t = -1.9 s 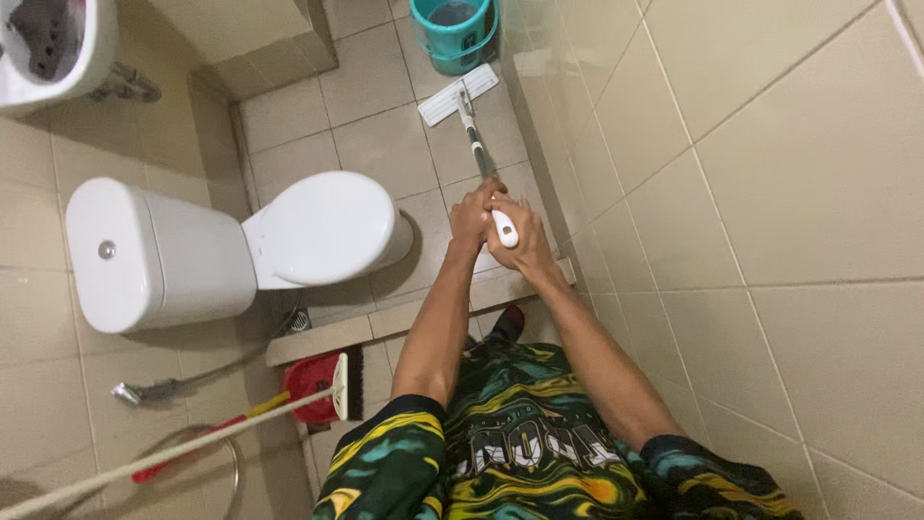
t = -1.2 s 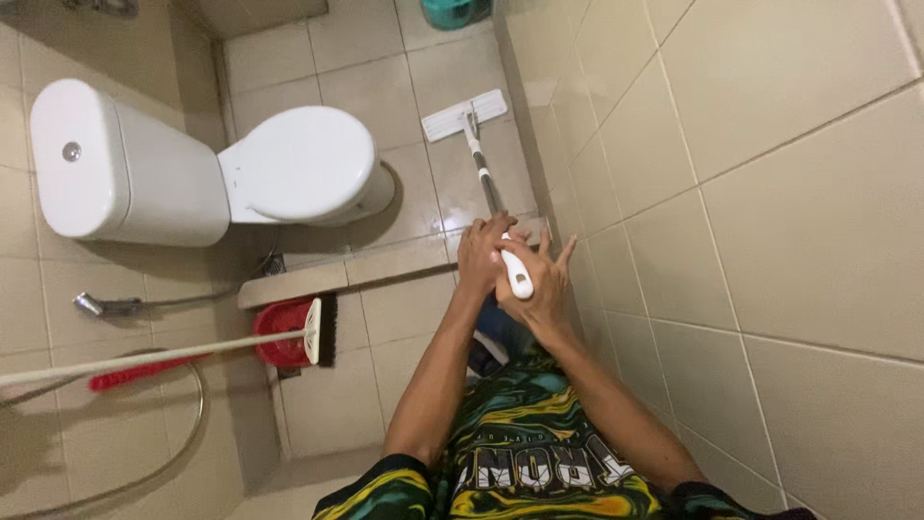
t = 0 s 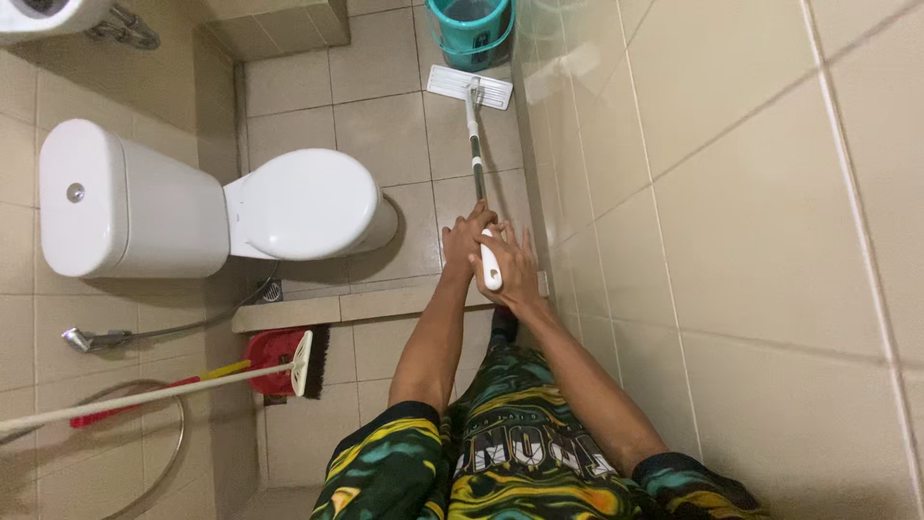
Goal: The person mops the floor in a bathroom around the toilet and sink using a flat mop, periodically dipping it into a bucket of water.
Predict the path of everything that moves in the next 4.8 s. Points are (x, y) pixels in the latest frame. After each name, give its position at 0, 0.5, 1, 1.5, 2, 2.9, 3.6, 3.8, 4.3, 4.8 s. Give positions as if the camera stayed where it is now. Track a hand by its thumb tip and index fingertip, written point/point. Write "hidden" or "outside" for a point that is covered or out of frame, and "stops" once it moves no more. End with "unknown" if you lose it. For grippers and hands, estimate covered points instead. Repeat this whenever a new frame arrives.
white flat mop with long handle: (476, 162) (463, 314) (461, 346) (454, 280) (448, 179) (460, 306) (467, 377) (459, 344) (462, 278) (457, 177)
left hand: (499, 232)/(493, 224) (493, 355)/(484, 349) (485, 390)/(480, 371) (475, 333)/(473, 311) (474, 241)/(469, 222) (484, 352)/(482, 340) (492, 427)/(488, 415) (486, 398)/(483, 385) (490, 333)/(487, 320) (480, 239)/(479, 226)
right hand: (474, 259)/(479, 237) (462, 411)/(466, 385) (455, 452)/(461, 424) (454, 382)/(457, 354) (453, 274)/(455, 249) (450, 409)/(464, 379) (475, 501)/(470, 473) (468, 464)/(466, 437) (474, 384)/(472, 355) (458, 270)/(465, 248)

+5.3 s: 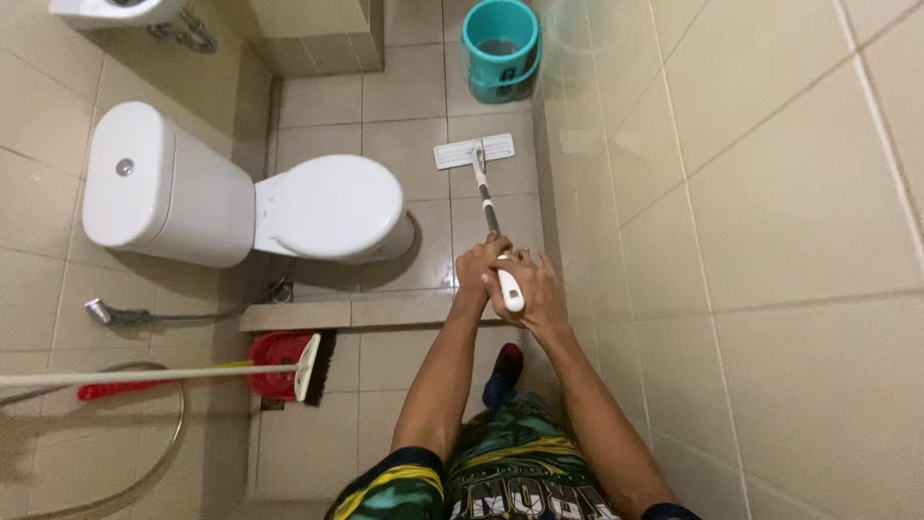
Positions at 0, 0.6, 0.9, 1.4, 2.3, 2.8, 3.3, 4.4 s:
white flat mop with long handle: (488, 208) (462, 322) (461, 336) (464, 328) (473, 302) (499, 257) (495, 232) (314, 239)
left hand: (509, 256)/(505, 252) (484, 354)/(480, 347) (480, 370)/(476, 361) (480, 352)/(481, 338) (492, 273)/(476, 247) (515, 240)/(507, 221) (500, 244)/(495, 236) (354, 256)/(355, 255)
right hand: (486, 280)/(495, 267) (438, 408)/(457, 393) (437, 423)/(451, 406) (447, 397)/(461, 378) (449, 277)/(489, 270) (493, 215)/(492, 224) (493, 195)/(500, 230) (274, 196)/(286, 219)

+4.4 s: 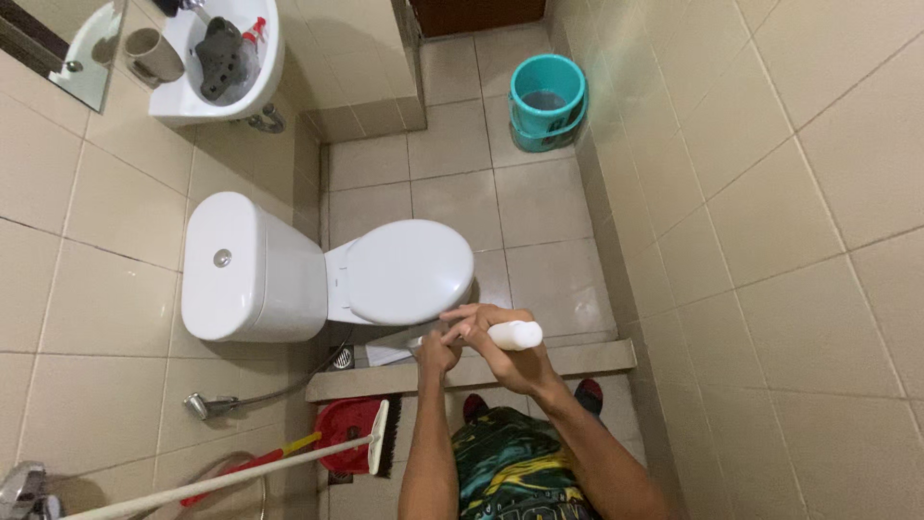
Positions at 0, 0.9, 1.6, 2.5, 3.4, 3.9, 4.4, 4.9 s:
white flat mop with long handle: (449, 339) (658, 303) (477, 336) (609, 314) (668, 259) (650, 240) (659, 291) (669, 365)
left hand: (460, 339)/(459, 337) (642, 308)/(627, 304) (465, 336)/(461, 327) (598, 320)/(584, 324) (648, 263)/(628, 250) (636, 253)/(615, 241) (641, 290)/(633, 294) (651, 345)/(632, 343)
right hand: (466, 327)/(477, 349) (719, 273)/(730, 297) (517, 332)/(518, 336) (647, 277)/(658, 306) (770, 256)/(778, 274) (703, 240)/(726, 247) (708, 253)/(706, 269) (735, 368)/(735, 382)

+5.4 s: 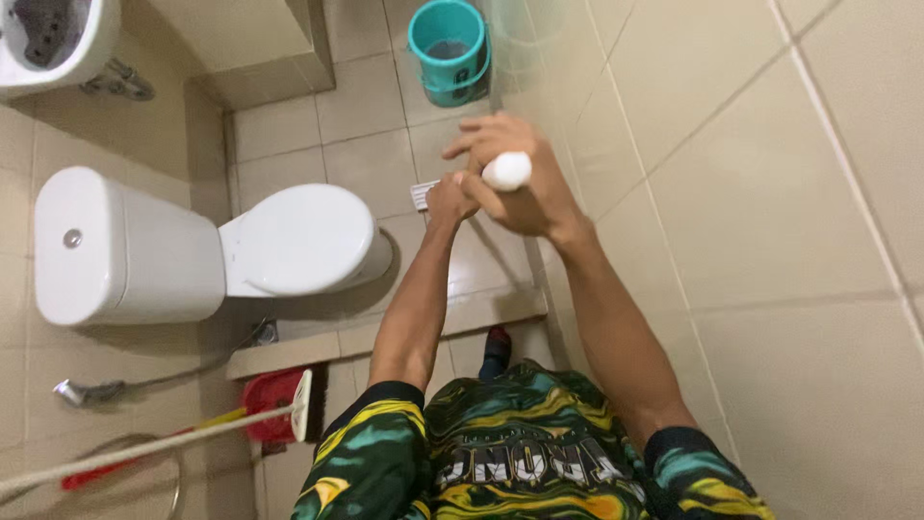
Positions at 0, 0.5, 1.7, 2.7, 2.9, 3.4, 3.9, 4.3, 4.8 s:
white flat mop with long handle: (471, 182) (479, 135) (511, 391) (492, 168) (486, 136) (485, 127) (475, 156) (481, 206) (500, 339)
left hand: (486, 188)/(473, 185) (497, 157)/(491, 149) (539, 384)/(521, 375) (508, 184)/(500, 187) (501, 162)/(495, 163) (503, 188)/(488, 156) (512, 204)/(502, 198) (518, 279)/(511, 269) (550, 423)/(539, 410)
right hand: (464, 179)/(478, 184) (486, 143)/(487, 145) (528, 495)/(528, 477) (505, 230)/(506, 227) (489, 198)/(493, 194) (484, 192)/(487, 176) (476, 206)/(469, 184) (472, 256)/(482, 247) (490, 380)/(505, 371)

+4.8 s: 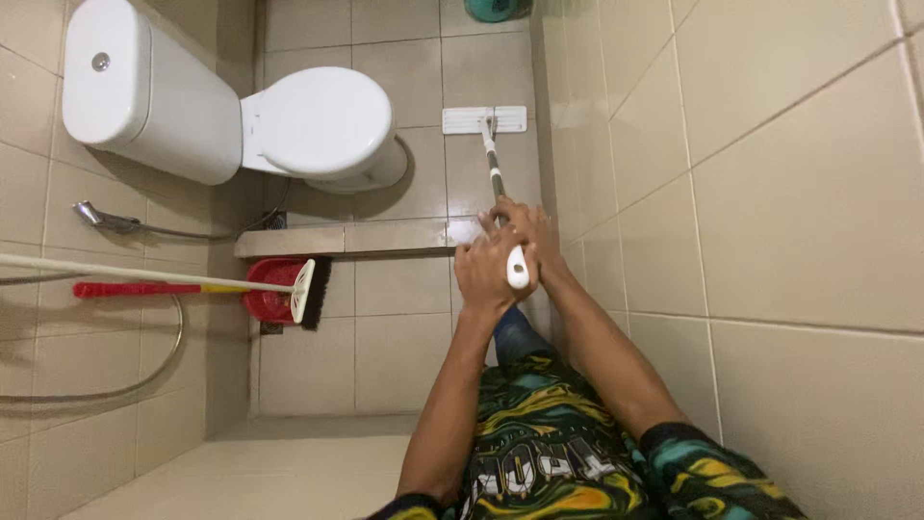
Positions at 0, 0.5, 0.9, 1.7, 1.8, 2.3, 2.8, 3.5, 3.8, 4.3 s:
white flat mop with long handle: (495, 173) (488, 169) (482, 94) (497, 0) (498, 7) (496, 30) (458, 148) (450, 160) (467, 100) (484, 26)
left hand: (530, 251)/(522, 243) (508, 240)/(505, 228) (504, 167)/(499, 153) (522, 63)/(516, 52) (523, 67)/(514, 58) (531, 88)/(510, 84) (488, 217)/(467, 203) (467, 214)/(465, 183) (487, 151)/(481, 121) (502, 94)/(493, 74)
right hand: (479, 218)/(496, 221) (476, 214)/(483, 212) (472, 147)/(477, 149) (491, 65)/(492, 64) (493, 76)/(492, 70) (487, 89)/(491, 85) (454, 200)/(461, 192) (451, 213)/(454, 204) (467, 156)/(467, 141) (477, 89)/(478, 81)

